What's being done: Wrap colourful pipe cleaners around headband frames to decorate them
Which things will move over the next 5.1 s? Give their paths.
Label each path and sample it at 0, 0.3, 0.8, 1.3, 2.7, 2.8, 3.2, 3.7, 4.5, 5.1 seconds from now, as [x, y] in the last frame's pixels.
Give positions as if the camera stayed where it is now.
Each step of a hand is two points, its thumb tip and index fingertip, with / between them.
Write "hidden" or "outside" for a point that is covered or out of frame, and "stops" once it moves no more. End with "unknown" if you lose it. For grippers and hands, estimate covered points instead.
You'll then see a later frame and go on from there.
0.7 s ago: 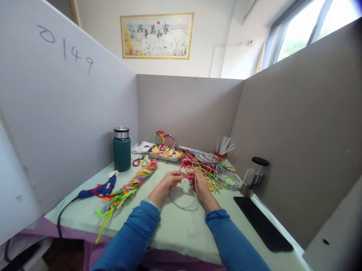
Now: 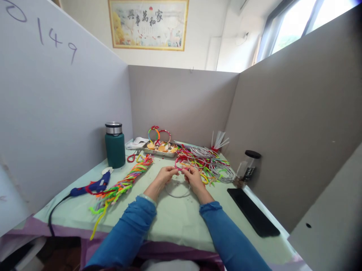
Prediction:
pink pipe cleaner: [179, 167] [178, 168] [178, 168] [179, 168] [179, 174] [179, 174] [178, 175] [177, 175] [177, 177] [180, 169]
right hand: [183, 169]/[183, 170] [183, 169]/[183, 171] [182, 170]/[183, 172] [182, 170]/[183, 173] [181, 171]/[182, 174] [180, 172]/[181, 174] [176, 178]/[176, 177] [180, 176]/[179, 171] [181, 173]/[181, 170] [176, 175]/[177, 180]

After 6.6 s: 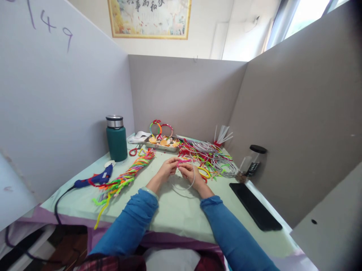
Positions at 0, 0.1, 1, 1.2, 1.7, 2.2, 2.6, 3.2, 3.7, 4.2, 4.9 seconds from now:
pink pipe cleaner: [183, 162] [183, 162] [187, 166] [187, 166] [187, 169] [187, 169] [181, 164] [180, 162] [181, 163] [181, 163] [185, 169]
left hand: [181, 162]/[180, 162] [181, 163]/[180, 162] [183, 165]/[182, 166] [183, 165]/[183, 168] [184, 168]/[185, 167] [183, 167]/[182, 169] [181, 164]/[180, 165] [182, 164]/[179, 165] [182, 165]/[179, 165] [183, 166]/[179, 166] [185, 170]/[183, 169]

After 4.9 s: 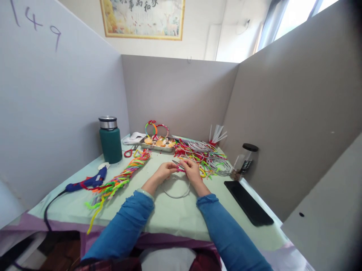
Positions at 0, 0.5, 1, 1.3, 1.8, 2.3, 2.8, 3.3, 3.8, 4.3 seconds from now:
left hand: [180, 170]/[178, 169] [180, 170]/[177, 173] [177, 166]/[172, 169] stops
right hand: [181, 162]/[180, 164] [181, 162]/[180, 166] [175, 170]/[175, 172] [175, 171]/[175, 173] [188, 157]/[183, 160] [174, 169]/[173, 175] [175, 167]/[176, 172] [178, 164]/[180, 168] [179, 167]/[181, 168] [187, 158]/[181, 164]

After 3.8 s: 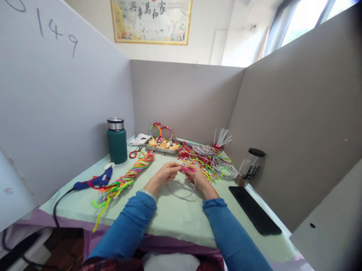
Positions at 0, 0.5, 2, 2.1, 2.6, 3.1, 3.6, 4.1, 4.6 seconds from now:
pink pipe cleaner: [187, 169] [187, 168] [181, 171] [181, 171] [181, 171] [180, 163] [181, 164] [181, 165] [185, 166]
right hand: [183, 169]/[185, 171] [191, 161]/[185, 166] [183, 168]/[184, 170] [183, 168]/[184, 170] [183, 168]/[183, 170] [183, 166]/[181, 168] [178, 171]/[178, 175] [177, 174]/[178, 178] [180, 169]/[182, 173]

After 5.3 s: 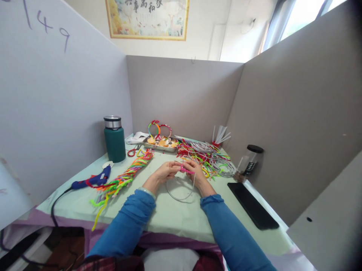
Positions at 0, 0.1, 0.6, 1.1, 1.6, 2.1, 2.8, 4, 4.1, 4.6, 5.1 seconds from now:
pink pipe cleaner: [186, 170] [187, 171] [184, 164] [181, 162] [179, 162] [179, 162] stops

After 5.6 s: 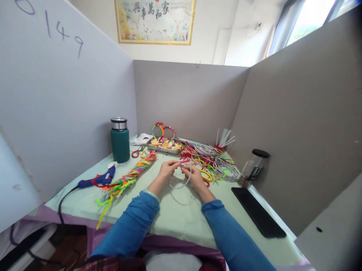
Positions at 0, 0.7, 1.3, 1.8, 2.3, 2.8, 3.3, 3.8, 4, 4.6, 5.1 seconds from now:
pink pipe cleaner: [184, 162] [191, 173] [190, 174] [185, 167] [182, 166] [182, 167] [182, 167] [179, 169] [179, 169] [181, 169] [182, 169]
left hand: [182, 163]/[181, 164] [187, 170]/[187, 172] [185, 172]/[185, 172] [182, 166]/[181, 166] [182, 169]/[181, 168] [181, 168]/[181, 169] [183, 168]/[181, 168] [181, 164]/[178, 169] [181, 164]/[178, 168] [183, 168]/[180, 168] [183, 170]/[182, 170]
right hand: [183, 169]/[183, 171] [186, 168]/[185, 168] [186, 167]/[185, 167] [191, 162]/[186, 166] [184, 168]/[184, 169] stops

